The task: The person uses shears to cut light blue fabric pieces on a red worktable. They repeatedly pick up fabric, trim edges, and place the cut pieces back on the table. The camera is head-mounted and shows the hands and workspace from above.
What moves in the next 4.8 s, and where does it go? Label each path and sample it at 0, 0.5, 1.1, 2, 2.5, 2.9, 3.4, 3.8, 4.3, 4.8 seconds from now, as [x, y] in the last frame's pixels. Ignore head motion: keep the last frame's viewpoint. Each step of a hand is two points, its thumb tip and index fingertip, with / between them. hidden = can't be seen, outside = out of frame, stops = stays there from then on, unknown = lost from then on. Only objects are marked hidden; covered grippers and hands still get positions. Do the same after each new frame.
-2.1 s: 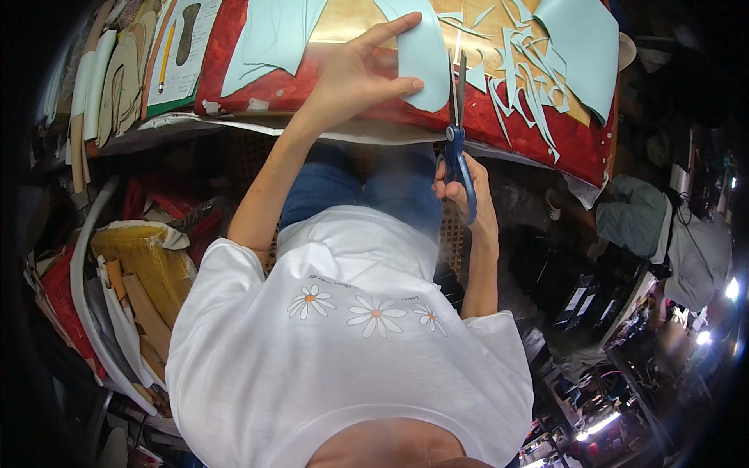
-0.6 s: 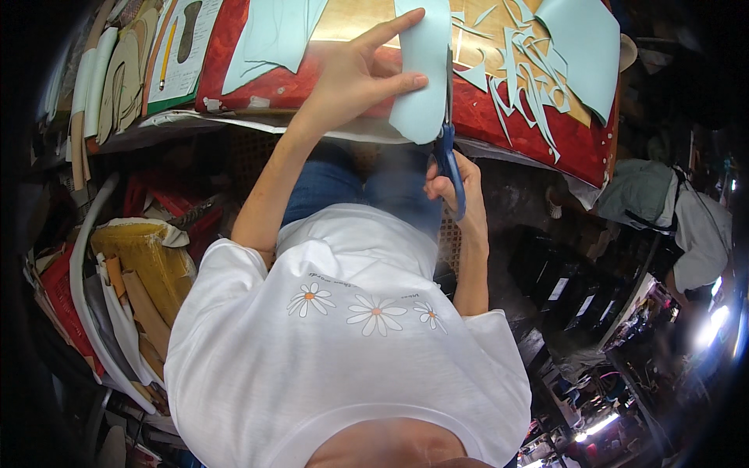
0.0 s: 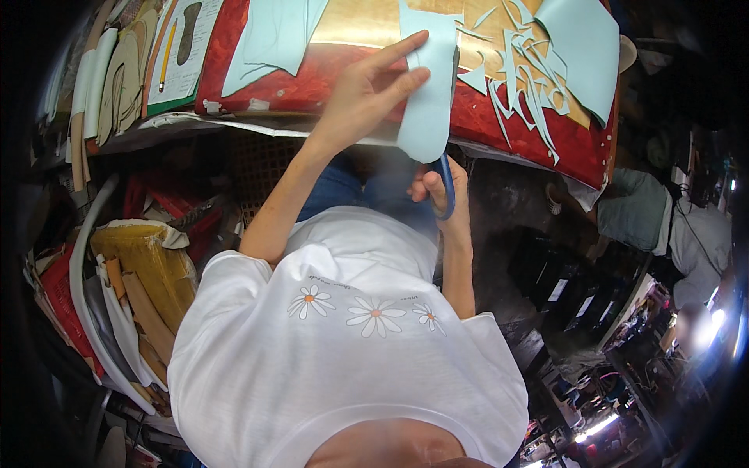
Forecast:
blue-handled shears: [447, 146] [454, 133] [458, 116] [466, 136] [458, 106] [447, 116] [458, 110] [460, 121] [457, 120] [443, 128]
light blue fabric insole piece: [428, 84] [431, 84] [434, 90] [390, 101] [427, 35] [420, 45] [418, 60] [410, 47] [413, 36] [418, 51]
left hand: [424, 91]/[419, 37] [427, 88]/[426, 41] [425, 107]/[432, 57] [383, 102]/[415, 73] [430, 75]/[441, 69] [447, 69]/[435, 39] [436, 85]/[426, 54] [419, 79]/[419, 45] [423, 60]/[423, 20] [424, 80]/[430, 17]
right hand: [423, 173]/[414, 166] [427, 160]/[416, 140] [448, 163]/[426, 135] [455, 187]/[471, 180] [447, 137]/[432, 146] [421, 149]/[417, 156] [440, 146]/[431, 141] [439, 165]/[443, 157] [434, 163]/[444, 159] [445, 190]/[432, 162]

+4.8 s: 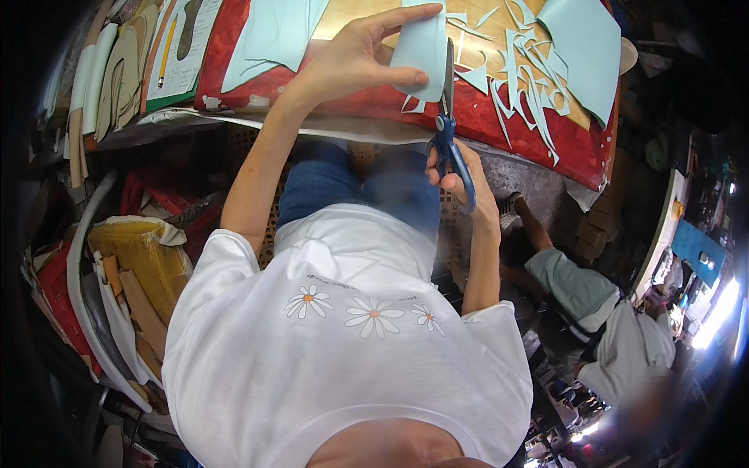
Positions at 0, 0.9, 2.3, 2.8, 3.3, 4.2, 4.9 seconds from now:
blue-handled shears: [445, 126] [443, 133] [452, 112] [459, 114] [460, 118] [491, 110] [404, 140]
light blue fabric insole piece: [421, 49] [432, 59] [438, 80] [438, 95] [424, 103] [385, 82] outside
left hand: [426, 78]/[434, 16] [427, 60]/[433, 14] [429, 85]/[429, 32] [427, 112]/[438, 60] [413, 119]/[436, 70] [381, 78]/[423, 57] outside
right hand: [447, 188]/[433, 160] [421, 175]/[427, 167] [413, 152]/[420, 142] [444, 158]/[431, 143] [441, 165]/[446, 157] [490, 150]/[504, 146] [411, 165]/[407, 184]

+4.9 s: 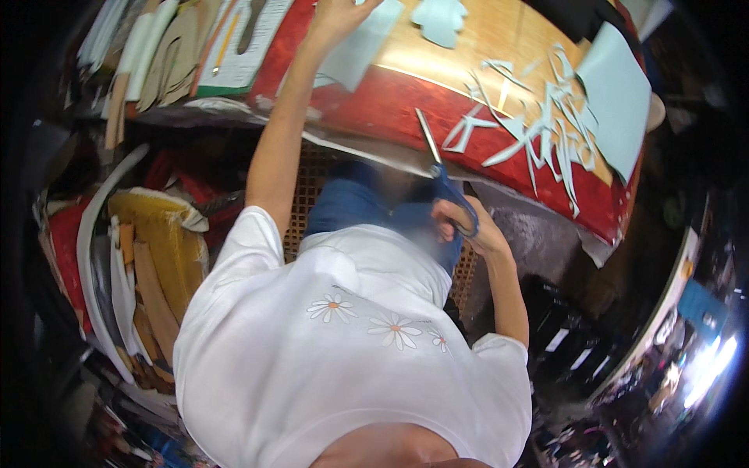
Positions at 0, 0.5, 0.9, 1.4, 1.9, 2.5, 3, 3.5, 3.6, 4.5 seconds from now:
blue-handled shears: [441, 175] [567, 169] [478, 168] [450, 180] [460, 174] [465, 176] [465, 174] [483, 160] [483, 159] [535, 121]
light blue fabric sheet with traced outline: [360, 44] [341, 32] [355, 45] [465, 92] [466, 106] [468, 114] [467, 118] [480, 127] [480, 126] [511, 97]
pile of light blue fabric scraps: [545, 126] [570, 131] [574, 137] stops
left hand: [378, 4]/outside [353, 46]/[317, 10] [355, 19]/outside [448, 93]/[428, 24] [462, 108]/[433, 38] [461, 117]/[464, 65] [459, 123]/[461, 79] [466, 113]/[473, 70] [466, 114]/[472, 70] [517, 80]/[518, 54]
right hand: [444, 200]/[437, 216] [586, 181]/[554, 185] [504, 205]/[445, 198] [429, 229]/[424, 202] [428, 219]/[442, 211] [436, 221]/[445, 214] [437, 206]/[443, 208] [449, 182]/[454, 161] [449, 180]/[454, 161] [507, 139]/[501, 145]

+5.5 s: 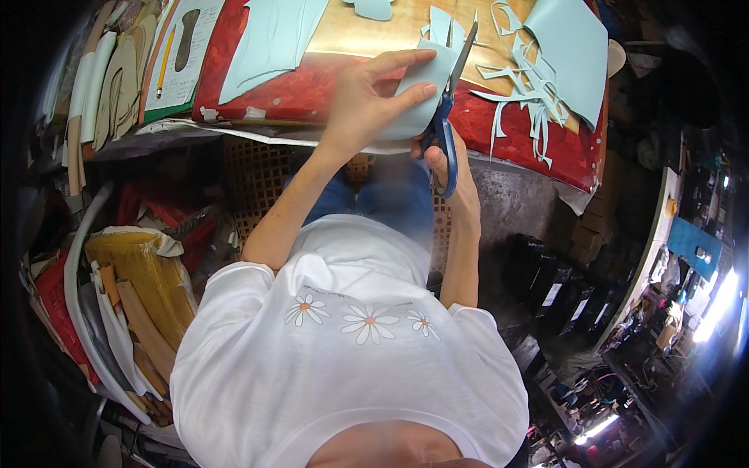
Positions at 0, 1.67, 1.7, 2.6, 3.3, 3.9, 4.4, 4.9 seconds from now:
blue-handled shears: [446, 108] [426, 141] [426, 143] [436, 140] [442, 152] [432, 161] [437, 145] [436, 149]
light blue fabric sheet with traced outline: [419, 94] [388, 47] [390, 45] [394, 60] [401, 65] [392, 53] [414, 83] [415, 88]
left hand: [432, 92]/[431, 58] [406, 78]/[400, 52] [409, 78]/[401, 50] [409, 97]/[382, 35] [398, 94]/[394, 32] [399, 57]/[388, 8] [417, 110]/[410, 45] [418, 117]/[415, 52]
right hand: [427, 153]/[416, 124] [407, 179]/[405, 181] [405, 181]/[405, 182] [422, 191]/[419, 180] [426, 205]/[438, 195] [427, 220]/[422, 197] [418, 201]/[416, 174] [433, 203]/[417, 179]

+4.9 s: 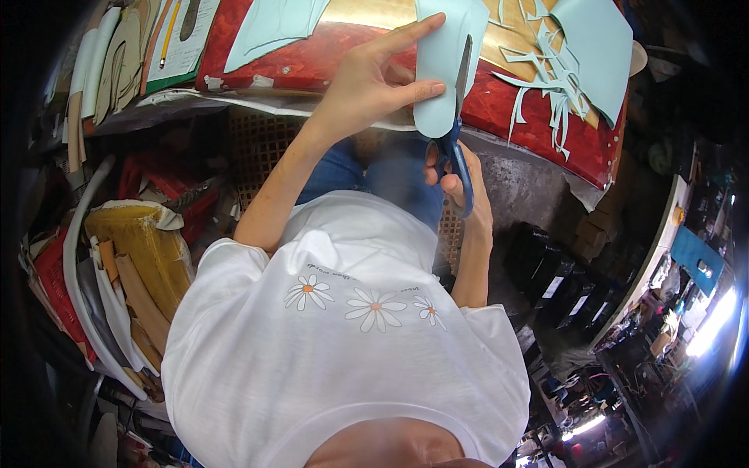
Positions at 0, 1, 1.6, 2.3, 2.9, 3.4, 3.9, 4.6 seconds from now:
blue-handled shears: [455, 129] [466, 113] [486, 151] [513, 112] [490, 105] [487, 113] [481, 134] [454, 127]
light blue fabric sheet with traced outline: [438, 63] [449, 72] [507, 90] [494, 60] [457, 78] [445, 71] [423, 65] [443, 32]
left hand: [439, 94]/[439, 25] [437, 71]/[443, 24] [500, 86]/[501, 43] [504, 64]/[507, 46] [468, 88]/[472, 62] [451, 84]/[463, 62] [426, 80]/[447, 68] [457, 63]/[439, 15]
right hand: [450, 186]/[432, 159] [425, 150]/[427, 141] [460, 132]/[462, 135] [500, 135]/[476, 137] [479, 154]/[455, 128] [468, 168]/[463, 150] [463, 182]/[476, 172] [425, 163]/[428, 162]

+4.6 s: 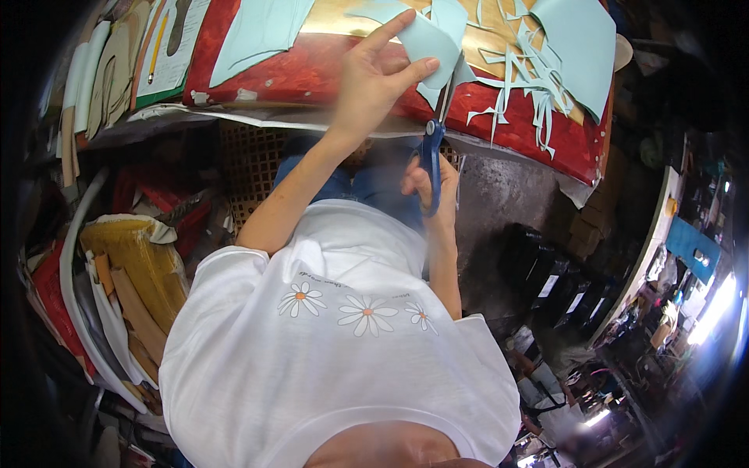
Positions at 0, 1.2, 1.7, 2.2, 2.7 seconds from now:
blue-handled shears: [434, 131] [453, 139] [443, 134] [438, 132] [448, 113]
light blue fabric sheet with traced outline: [419, 37] [411, 53] [420, 65] [418, 67] [441, 59]
left hand: [434, 67]/[414, 20] [407, 84]/[423, 28] [418, 77]/[419, 19] [419, 77]/[423, 27] [440, 81]/[438, 35]
right hand: [406, 168]/[410, 168] [432, 190]/[449, 183] [416, 184]/[426, 172] [409, 171]/[423, 173] [417, 146]/[424, 144]

